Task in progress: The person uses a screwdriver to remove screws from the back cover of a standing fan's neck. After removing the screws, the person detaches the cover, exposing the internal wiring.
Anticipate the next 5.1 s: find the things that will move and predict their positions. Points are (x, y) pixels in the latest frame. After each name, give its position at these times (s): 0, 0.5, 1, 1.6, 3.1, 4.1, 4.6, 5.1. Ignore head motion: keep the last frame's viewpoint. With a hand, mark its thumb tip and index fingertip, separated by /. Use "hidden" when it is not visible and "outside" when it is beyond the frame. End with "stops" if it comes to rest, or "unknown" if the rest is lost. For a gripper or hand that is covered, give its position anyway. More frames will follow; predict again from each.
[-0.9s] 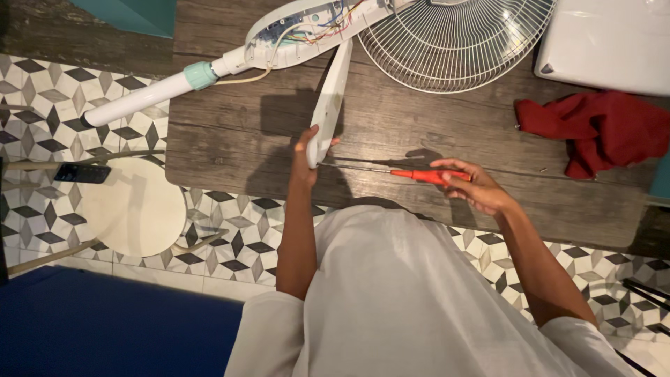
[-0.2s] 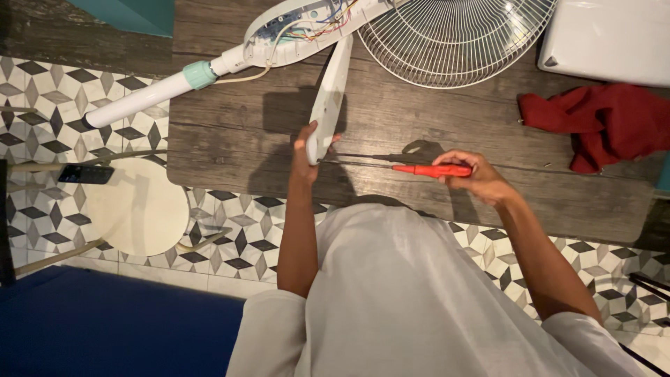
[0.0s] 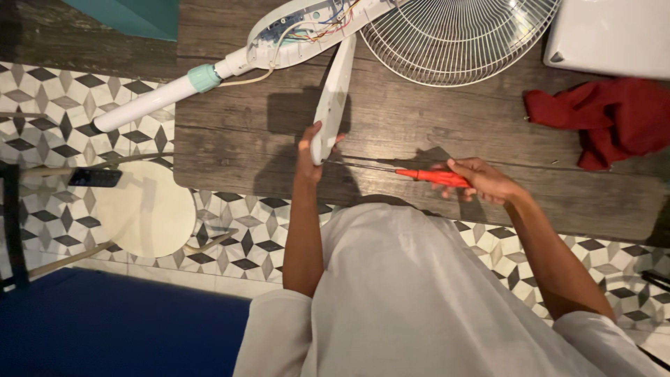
red-handled screwdriver: (411, 173) (407, 172) (400, 176) (400, 172) (400, 169) (399, 176) (394, 180) (394, 179)
left hand: (316, 124)/(328, 120) (314, 123)/(327, 119) (308, 119)/(324, 114) (309, 116)/(325, 114) (313, 116)/(324, 114) (313, 120)/(325, 115) (320, 118)/(328, 116) (330, 123)/(335, 122)
right hand: (451, 166)/(437, 171) (442, 170)/(432, 186) (436, 181)/(422, 175) (431, 190)/(422, 171) (429, 190)/(428, 177) (430, 196)/(424, 180) (408, 192)/(405, 180) (396, 194)/(393, 184)

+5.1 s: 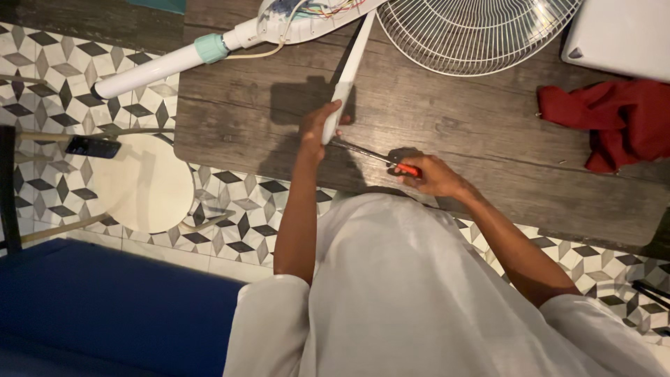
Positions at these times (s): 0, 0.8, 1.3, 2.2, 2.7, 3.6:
white plastic fan neck cover: (349, 78) (382, 89) (482, 79) outside (655, 112) (663, 103)
red-handled screwdriver: (399, 165) (429, 184) (464, 191) hidden hidden hidden
left hand: (337, 104)/(341, 104) (369, 134)/(369, 129) (447, 132)/(443, 114) (612, 166)/(645, 81) (569, 131)/(567, 110) (586, 127)/(580, 98)
right hand: (401, 181)/(397, 171) (414, 184)/(412, 179) (456, 190)/(462, 184) (493, 171)/(496, 174) (503, 177)/(513, 161) (498, 176)/(515, 157)

